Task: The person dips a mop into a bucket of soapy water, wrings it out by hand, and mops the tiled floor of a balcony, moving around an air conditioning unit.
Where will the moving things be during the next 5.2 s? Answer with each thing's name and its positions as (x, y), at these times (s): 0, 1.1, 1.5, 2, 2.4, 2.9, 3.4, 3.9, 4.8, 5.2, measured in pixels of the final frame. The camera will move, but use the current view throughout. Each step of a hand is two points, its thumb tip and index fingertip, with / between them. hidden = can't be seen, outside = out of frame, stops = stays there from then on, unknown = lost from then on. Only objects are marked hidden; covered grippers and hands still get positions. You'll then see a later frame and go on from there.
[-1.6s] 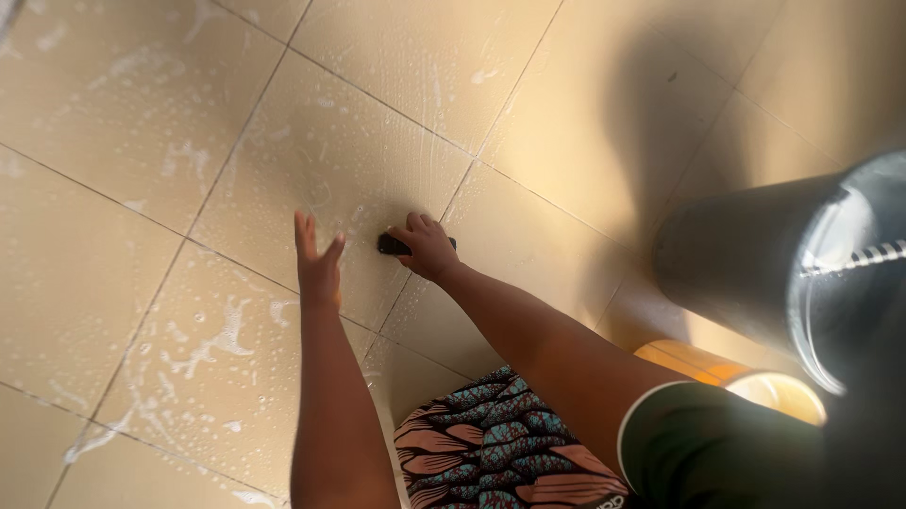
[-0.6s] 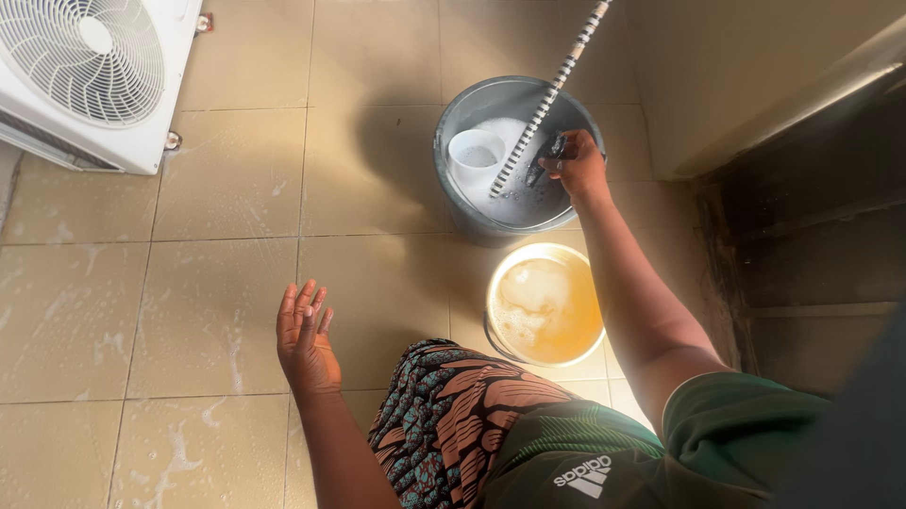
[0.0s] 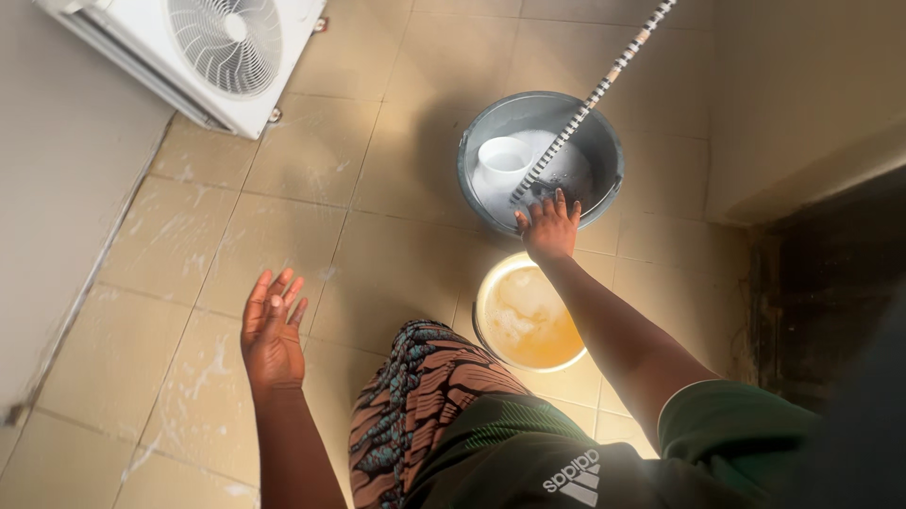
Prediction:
string mop with yellow cap and striped wooden handle: (592, 102) (592, 102) (592, 102) (592, 102) (653, 90) (726, 69) outside (616, 229) (721, 232) (725, 276)
left hand: (275, 298)/(268, 271) (305, 262)/(330, 240) (363, 216)/(385, 196) (472, 98)/(482, 114) (475, 121)/(480, 138) (417, 139)/(426, 151) (297, 135)/(323, 142) (431, 204)/(439, 208) (516, 195)/(534, 193) (556, 175)/(577, 167)
right hand: (519, 215)/(532, 208) (583, 171)/(583, 176) (675, 59)/(642, 112) (643, 49)/(644, 70) (640, 84)/(625, 71) (640, 94)/(660, 84) outside (595, 218)/(607, 220) (718, 113)/(751, 128) (571, 153)/(561, 179)

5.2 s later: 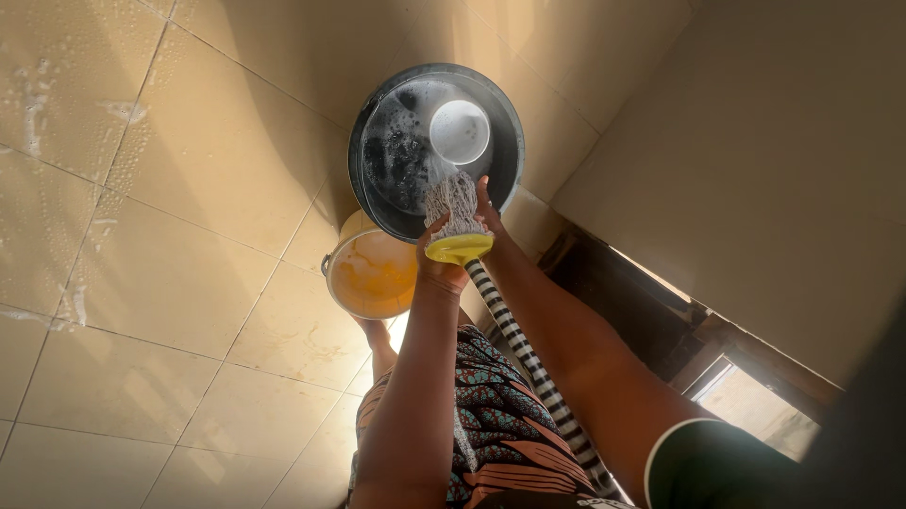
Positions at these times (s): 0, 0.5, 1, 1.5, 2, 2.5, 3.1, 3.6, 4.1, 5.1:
string mop with yellow cap and striped wooden handle: (510, 328) (526, 329) (514, 339) (551, 339) (543, 340) (427, 291) (39, 258) outside outside hidden
left hand: (445, 216)/(467, 210) (469, 213)/(476, 215) (441, 220)/(464, 201) (496, 204)/(504, 202) (474, 203)/(478, 200) (241, 127)/(264, 128) (79, 290)/(130, 263) outside outside unknown
right hand: (471, 182)/(453, 185) (443, 179)/(441, 154) (505, 176)/(475, 157) (440, 168)/(457, 178) (434, 164)/(444, 158) (302, 343)/(335, 256) (107, 286)/(62, 214) (120, 370)/(113, 301) unknown

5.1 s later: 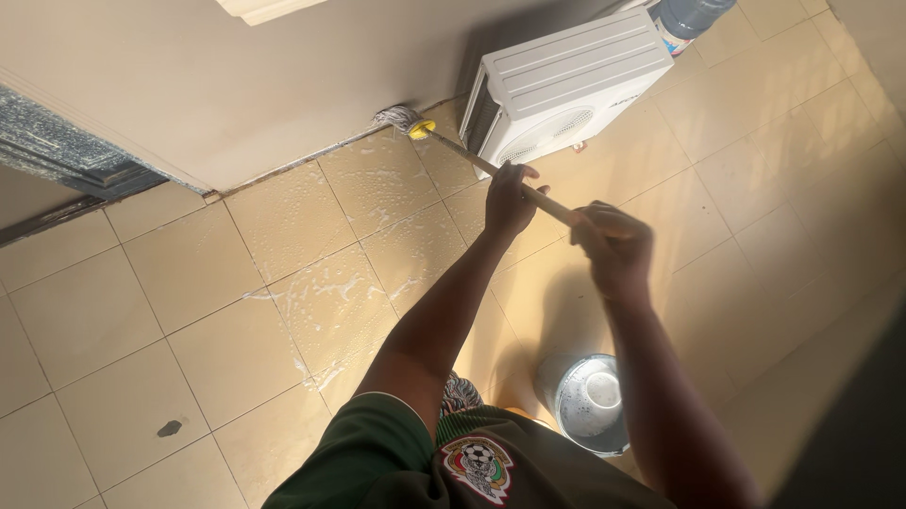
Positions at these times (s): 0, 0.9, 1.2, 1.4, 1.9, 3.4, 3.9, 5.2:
string mop with yellow cap and striped wooden handle: (488, 168) (411, 170) (426, 161) (459, 137) (424, 157) (331, 216) (302, 269) (188, 227)
left hand: (547, 188)/(531, 179) (478, 191)/(463, 197) (497, 183)/(475, 185) (532, 170)/(506, 171) (486, 182)/(478, 183) (402, 185)/(393, 208) (362, 197)/(360, 230) (288, 193)/(278, 204)
right hand: (579, 222)/(574, 239) (497, 179)/(501, 198) (516, 183)/(523, 195) (531, 167)/(544, 183) (514, 138)/(525, 169) (396, 216)/(420, 229) (342, 263)/(371, 275) (236, 179)/(231, 177)

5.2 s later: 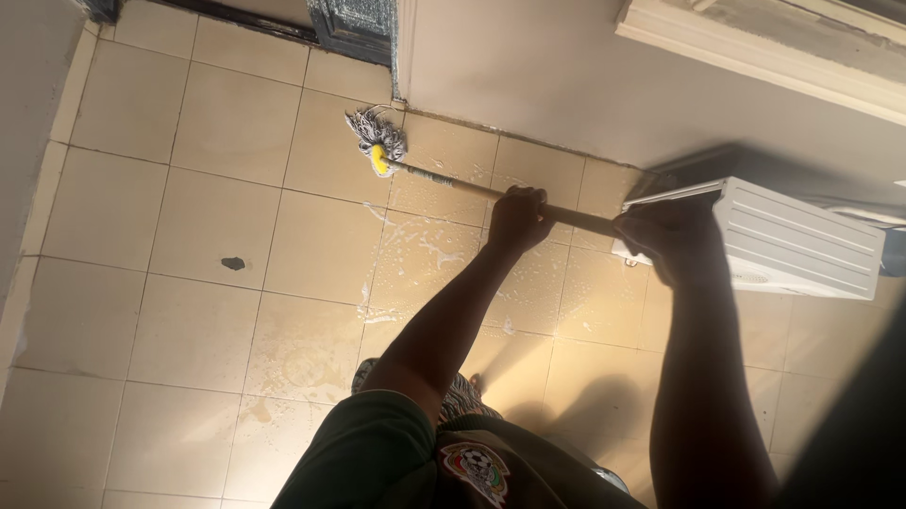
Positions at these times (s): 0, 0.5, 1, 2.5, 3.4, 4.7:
string mop with yellow cap and striped wooden handle: (488, 192) (503, 264) (545, 278) (576, 403) (498, 430) outside
left hand: (559, 210)/(539, 209) (563, 246)/(536, 262) (585, 272)/(567, 275) (623, 417)/(604, 412) (528, 404)/(517, 399) outside
right hand: (627, 228)/(630, 226) (671, 254)/(692, 298) (610, 389)/(656, 398) outside outside outside

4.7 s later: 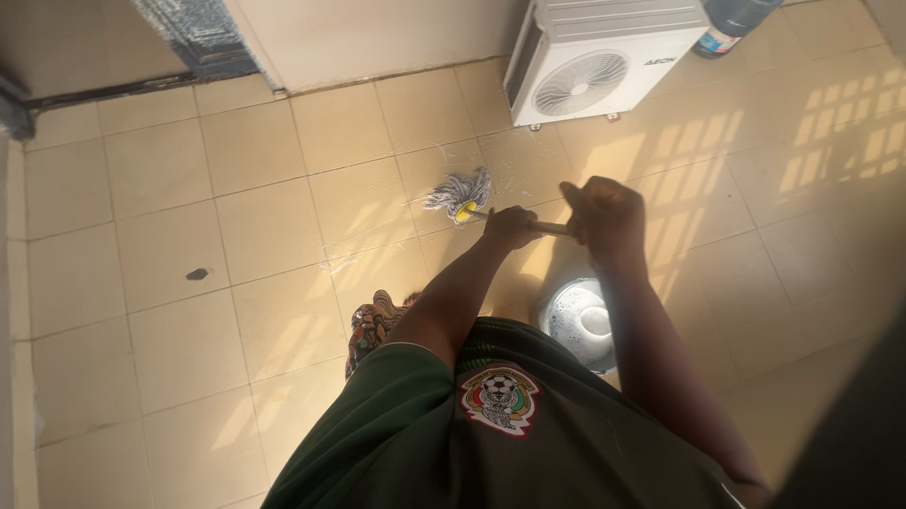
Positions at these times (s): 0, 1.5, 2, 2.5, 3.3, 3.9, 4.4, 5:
string mop with yellow cap and striped wooden handle: (510, 222) (609, 109) (633, 103) (550, 55) (551, 5) outside outside outside
left hand: (543, 235)/(533, 228) (622, 167)/(611, 166) (639, 161)/(639, 163) (566, 102)/(555, 104) (566, 61)/(552, 60) outside/(593, 7) outside outside
right hand: (566, 187)/(583, 214) (660, 113)/(666, 129) (760, 48)/(758, 59) (615, 41)/(621, 48) outside/(601, 9) outside outside outside

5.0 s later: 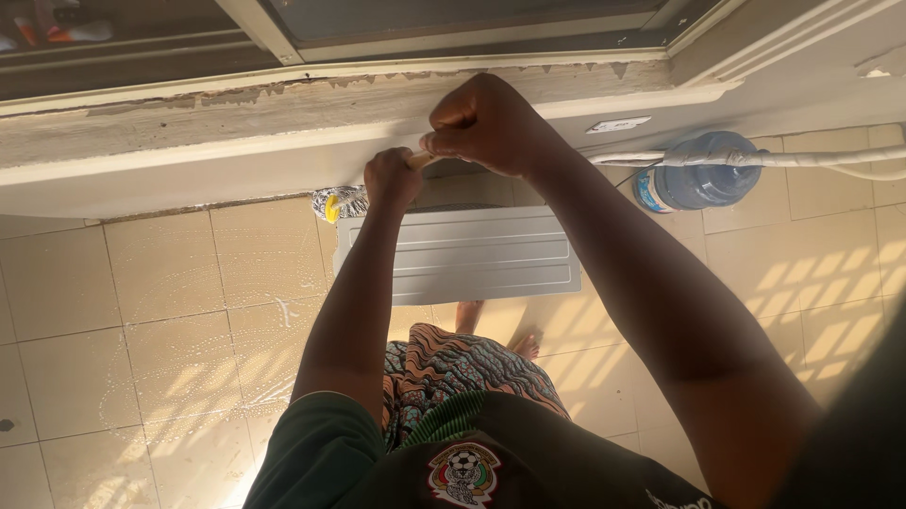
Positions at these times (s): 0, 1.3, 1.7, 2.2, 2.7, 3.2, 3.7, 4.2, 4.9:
string mop with yellow cap and striped wooden handle: (389, 173) (494, 171) (593, 153) (505, 164) (413, 190) (398, 205) (302, 238) (300, 298) (364, 323)
left hand: (416, 157)/(412, 159) (523, 184)/(516, 182) (622, 164)/(605, 163) (516, 183)/(502, 186) (444, 192)/(432, 189) (452, 183)/(445, 181) (349, 205)/(341, 202) (347, 266)/(336, 265) (405, 269)/(391, 283)
right hand: (429, 144)/(478, 144) (625, 109)/(638, 130) (676, 75)/(711, 103) (592, 40)/(602, 59) (448, 117)/(485, 142) (423, 163)/(469, 185) (287, 199)/(329, 209) (294, 231)/(334, 238) (409, 261)/(411, 253)

